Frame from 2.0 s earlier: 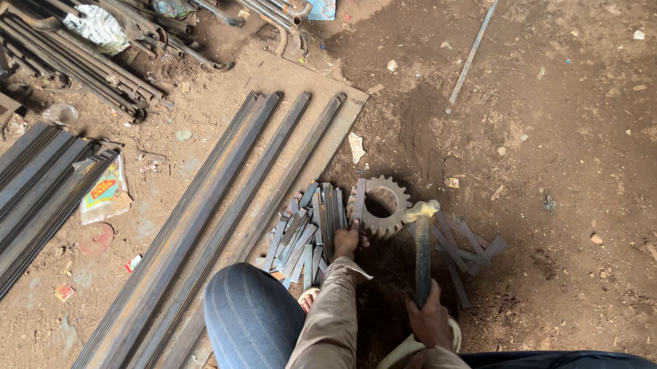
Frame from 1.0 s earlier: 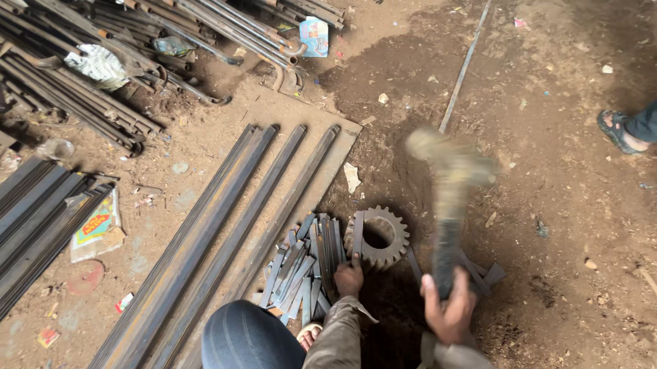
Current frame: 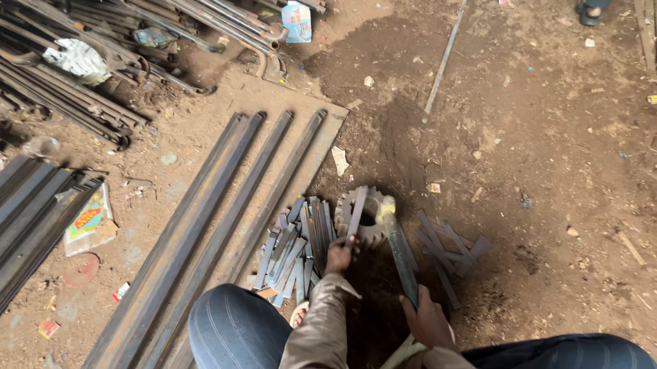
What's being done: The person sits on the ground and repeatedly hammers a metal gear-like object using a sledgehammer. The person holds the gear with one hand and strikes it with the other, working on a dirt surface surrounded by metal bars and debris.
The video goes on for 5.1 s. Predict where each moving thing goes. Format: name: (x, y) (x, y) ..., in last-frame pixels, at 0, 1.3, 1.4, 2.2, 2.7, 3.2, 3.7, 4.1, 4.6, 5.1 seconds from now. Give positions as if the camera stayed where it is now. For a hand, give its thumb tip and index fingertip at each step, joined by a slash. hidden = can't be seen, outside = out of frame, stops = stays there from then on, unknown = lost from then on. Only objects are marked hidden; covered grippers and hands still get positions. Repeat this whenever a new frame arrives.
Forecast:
ball-peen hammer: (399, 251) (390, 239) (385, 246) (402, 255) (405, 255) (407, 260) (396, 247) (422, 224) (398, 226) (411, 240)
short flat metal strip: (357, 212) (338, 207) (341, 206) (381, 207) (376, 212) (372, 206) (372, 209) (369, 207) stops
left hand: (355, 233)/(360, 236) (328, 234)/(330, 247) (331, 234)/(331, 247) (369, 219)/(366, 227) (372, 226)/(359, 221) (361, 235)/(362, 241) (367, 231)/(355, 241) (363, 241)/(355, 251) (362, 241)/(362, 254) (366, 241)/(351, 239)
right hand: (404, 303)/(415, 289) (399, 281)/(408, 281) (400, 292)/(410, 292) (410, 299)/(418, 309) (412, 300)/(419, 309) (410, 309)/(417, 305) (402, 296)/(410, 287) (415, 279)/(425, 266) (398, 273)/(408, 260) (409, 286)/(418, 285)

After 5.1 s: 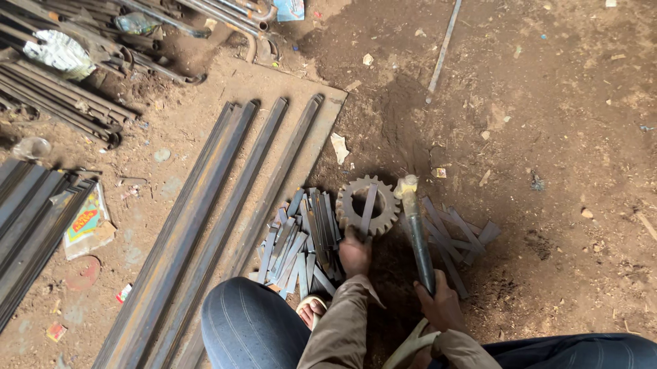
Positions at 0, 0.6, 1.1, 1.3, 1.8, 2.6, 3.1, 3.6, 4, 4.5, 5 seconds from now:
ball-peen hammer: (417, 234) (409, 240) (411, 252) (411, 253) (399, 238) (395, 240) (392, 240) (405, 243) (426, 230) (389, 218) (378, 235)
short flat metal strip: (368, 210) (368, 200) (418, 182) (519, 271) stops
left hand: (370, 233)/(355, 231) (359, 200)/(375, 210) (422, 219)/(426, 215) (416, 218)/(421, 221) (310, 255)/(309, 256) (305, 245)/(304, 244) (344, 217)/(347, 222) (343, 224)/(341, 234) (344, 221)/(341, 237) (345, 220)/(339, 240) (349, 224)/(340, 241)
right hand: (415, 282)/(424, 279) (411, 287)/(421, 288) (406, 290)/(416, 287) (407, 289)/(418, 288) (398, 293)/(409, 288) (395, 286)/(405, 290) (389, 291)/(402, 290) (404, 294)/(414, 290) (406, 285)/(413, 274) (392, 278)/(397, 281) (381, 281)/(393, 284)

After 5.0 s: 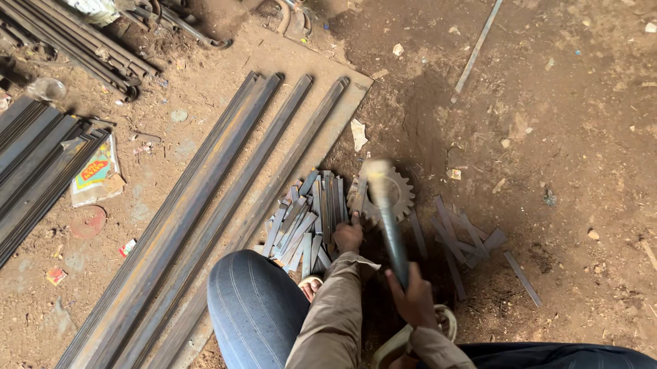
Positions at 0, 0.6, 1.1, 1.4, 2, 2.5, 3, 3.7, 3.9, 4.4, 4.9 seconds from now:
ball-peen hammer: (389, 222) (413, 180) (414, 231) (421, 231) (420, 237) (420, 233) (414, 235) (411, 234) (411, 236) (414, 237) (414, 240)
short flat metal strip: (359, 196) (357, 199) (353, 190) (360, 186) (378, 187) (380, 181) (378, 181) (369, 190) (374, 188) (380, 188) (376, 197)
left hand: (357, 209)/(346, 225) (354, 212)/(348, 231) (353, 195)/(356, 197) (352, 177)/(364, 177) (376, 188)/(381, 187) (378, 190)/(389, 189) (377, 190)/(378, 192) (373, 198)/(380, 192) (375, 190)/(385, 188) (376, 186)/(385, 192) (372, 213)/(363, 211)
right hand: (388, 268)/(399, 272) (389, 240)/(397, 238) (418, 277)/(424, 289) (421, 278)/(425, 292) (420, 287)/(426, 296) (416, 289)/(426, 296) (410, 286)/(420, 293) stops

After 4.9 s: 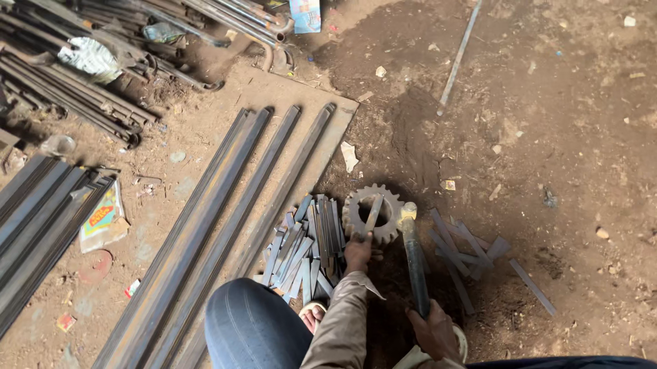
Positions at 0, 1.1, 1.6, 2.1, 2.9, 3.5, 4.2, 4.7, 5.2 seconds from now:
ball-peen hammer: (414, 258) (433, 218) (410, 228) (413, 250) stops
short flat metal strip: (374, 216) (375, 211) (374, 213) (368, 212) (377, 206) (382, 174) (374, 213) stops
left hand: (370, 232)/(362, 231) (369, 232)/(361, 240) (369, 231)/(362, 241) (360, 224)/(367, 234) (375, 218)/(381, 229) (359, 203)/(363, 202) (381, 215)/(384, 224) (374, 205)/(382, 213) (378, 234)/(377, 253)
right hand: (411, 308)/(420, 313) (426, 277)/(427, 277) (416, 270)/(417, 280) (412, 295)/(421, 298) (421, 300)/(432, 307) (410, 299)/(422, 307) (414, 304)/(425, 312) (417, 307)/(427, 308) (412, 300)/(419, 304)

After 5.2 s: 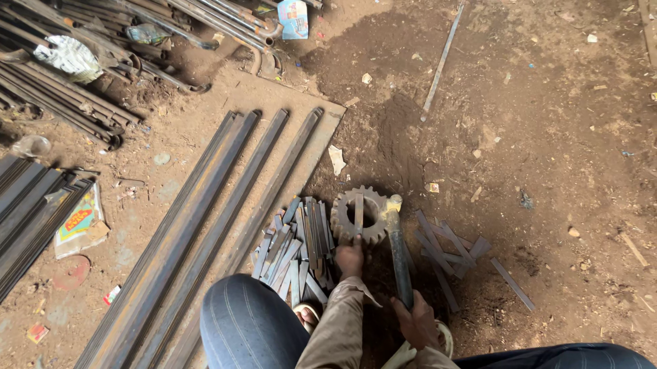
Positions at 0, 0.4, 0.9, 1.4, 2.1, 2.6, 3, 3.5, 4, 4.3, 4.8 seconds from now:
ball-peen hammer: (398, 249) (407, 228) (399, 239) (400, 241) (399, 246) (382, 238) (396, 244) (399, 245) (397, 243) (396, 246) (385, 240)
short flat metal strip: (358, 216) (361, 219) (361, 218) (352, 212) (354, 221) (357, 213) (352, 217) (356, 210) (358, 203) (359, 213) (357, 222)
left hand: (361, 234)/(360, 254) (360, 239)/(365, 256) (359, 236)/(364, 248) (355, 227)/(349, 244) (355, 230)/(345, 238) (357, 235)/(356, 253) (359, 239)/(347, 239) (360, 216)/(354, 222) (357, 216)/(357, 226) (360, 230)/(351, 226) (358, 237)/(346, 235)
right hand: (393, 296)/(400, 301) (394, 282)/(402, 275) (399, 285)/(406, 285) (397, 286)/(407, 292) (394, 287)/(402, 298) (383, 285)/(390, 279) (397, 292)/(402, 291) (396, 289)/(401, 291) (393, 290)/(400, 294) (391, 292)/(403, 290) (386, 286)/(394, 278)

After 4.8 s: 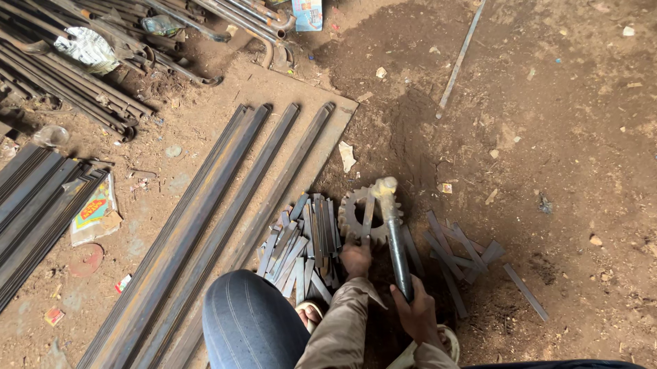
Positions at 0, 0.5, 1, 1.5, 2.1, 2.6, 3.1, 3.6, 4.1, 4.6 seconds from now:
ball-peen hammer: (395, 238) (407, 246) (405, 243) (403, 244) (406, 244) (399, 240) (416, 206) (418, 236) stops
short flat metal strip: (368, 218) (362, 210) (365, 204) (364, 203) (369, 203) (368, 201) (367, 210) (367, 208) (371, 208) (383, 195)
left hand: (368, 234)/(355, 231) (358, 239)/(351, 227) (363, 213)/(362, 215) (369, 213)/(353, 218) (368, 231)/(362, 233) (370, 224)/(364, 232) (366, 240)/(362, 243) (372, 228)/(358, 236) (377, 220)/(382, 226) (388, 213)/(397, 220)
right hand: (394, 285)/(403, 277) (401, 290)/(410, 292) (398, 290)/(410, 293) (398, 288)/(411, 298) (400, 296)/(407, 302) (396, 288)/(404, 297) (397, 260)/(405, 258) (412, 277)/(422, 289) (410, 281)/(419, 295) (406, 278)/(415, 292)

